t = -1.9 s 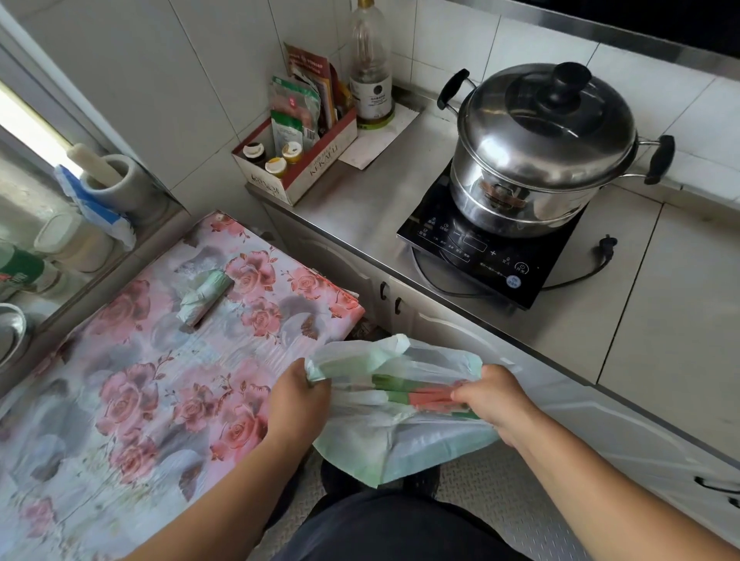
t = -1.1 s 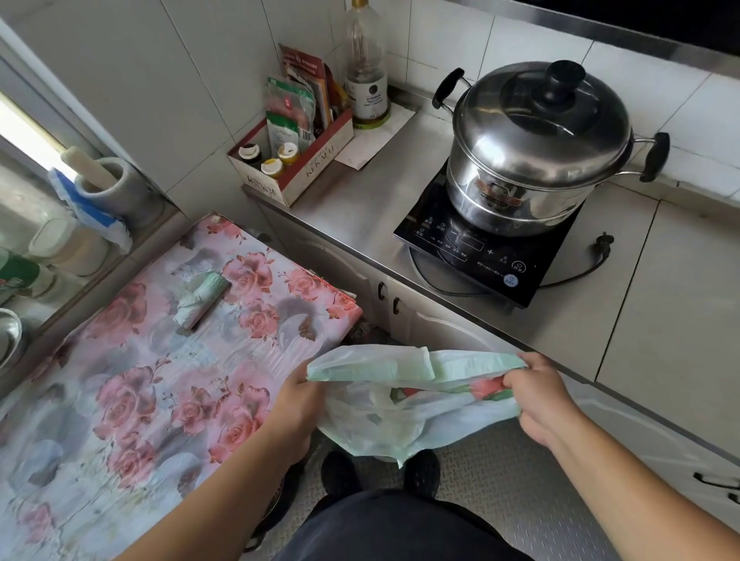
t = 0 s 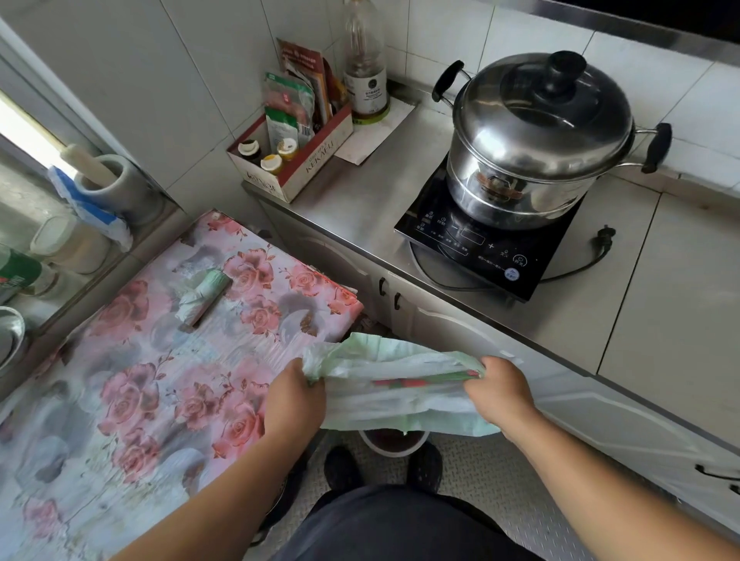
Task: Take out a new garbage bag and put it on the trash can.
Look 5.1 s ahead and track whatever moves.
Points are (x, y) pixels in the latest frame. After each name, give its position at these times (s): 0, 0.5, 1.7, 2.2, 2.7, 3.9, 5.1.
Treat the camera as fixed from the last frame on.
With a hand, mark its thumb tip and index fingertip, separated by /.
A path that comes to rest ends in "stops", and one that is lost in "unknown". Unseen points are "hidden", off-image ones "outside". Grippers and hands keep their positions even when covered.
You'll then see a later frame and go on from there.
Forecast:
pale green garbage bag with red print: (399, 389) (405, 420) (470, 416) (462, 437) (419, 455) (395, 422) (394, 420)
left hand: (309, 382)/(312, 382) (361, 383)/(367, 372) (411, 440)/(383, 412) (395, 414)/(381, 405) (351, 444)/(345, 456) (366, 422)/(358, 414) (405, 424)/(395, 413)
right hand: (475, 387)/(474, 389) (416, 412)/(435, 340) (544, 358)/(556, 354) (529, 389)/(543, 406) (458, 432)/(470, 428) (419, 405)/(420, 406) (413, 398)/(417, 398)

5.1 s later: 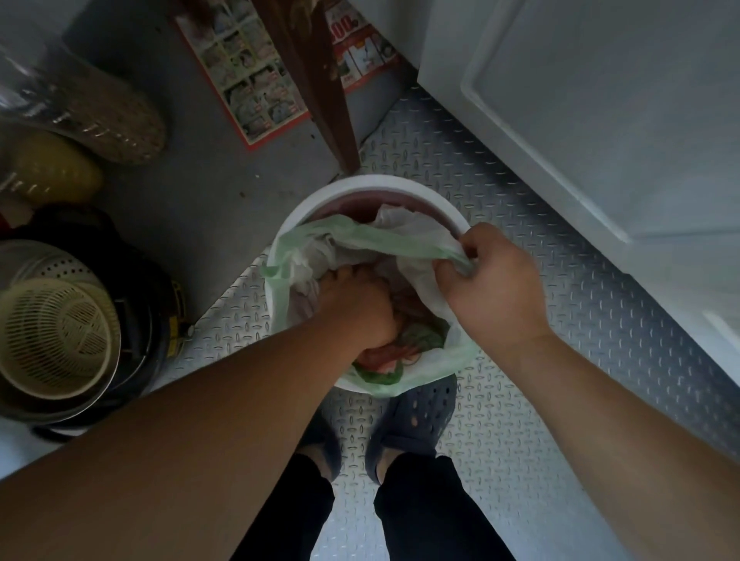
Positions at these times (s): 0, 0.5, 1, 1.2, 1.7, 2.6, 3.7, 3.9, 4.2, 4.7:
pale green garbage bag with red print: (376, 301) (377, 303) (382, 310) (384, 320) (376, 317) (369, 314) (375, 292) stops
left hand: (401, 310)/(381, 277) (291, 344)/(249, 291) (275, 344)/(283, 343) (286, 362)/(288, 358) (302, 369)/(307, 357) (306, 284)/(297, 244) (313, 195)/(319, 205) (309, 198)/(319, 222) (254, 260)/(291, 272) (235, 260)/(244, 263)
right hand: (446, 261)/(458, 263) (464, 297)/(480, 297) (483, 320)/(487, 322) (481, 352)/(474, 350) (470, 338)/(477, 326) (427, 284)/(442, 249) (426, 199)/(424, 199) (425, 203)/(426, 213) (477, 248)/(464, 252) (504, 226)/(502, 218)

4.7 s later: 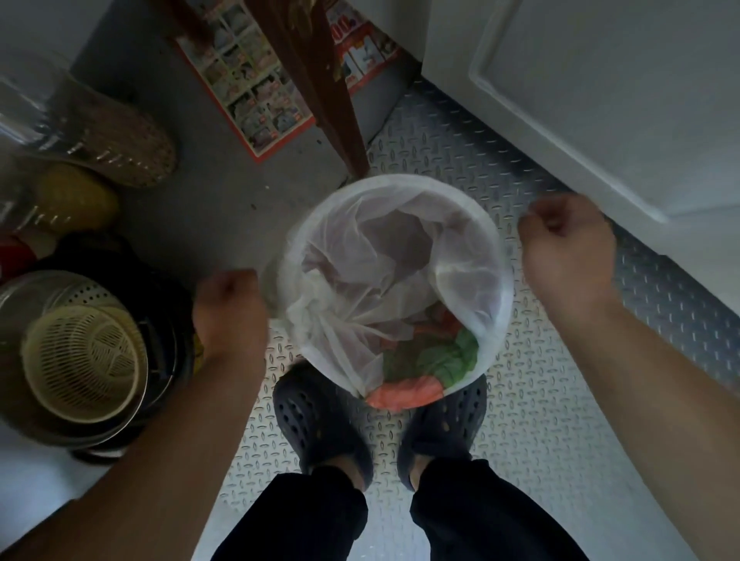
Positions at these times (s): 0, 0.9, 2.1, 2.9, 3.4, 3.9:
left hand: (252, 274)/(261, 277) (379, 273)/(376, 260) (317, 246)/(313, 251) (324, 247)/(314, 242) (287, 300)/(313, 297) (291, 305)/(311, 304)
right hand: (529, 216)/(526, 209) (385, 280)/(382, 253) (343, 362)/(377, 382) (404, 277)/(403, 281) (505, 277)/(488, 276) (500, 295)/(498, 292)

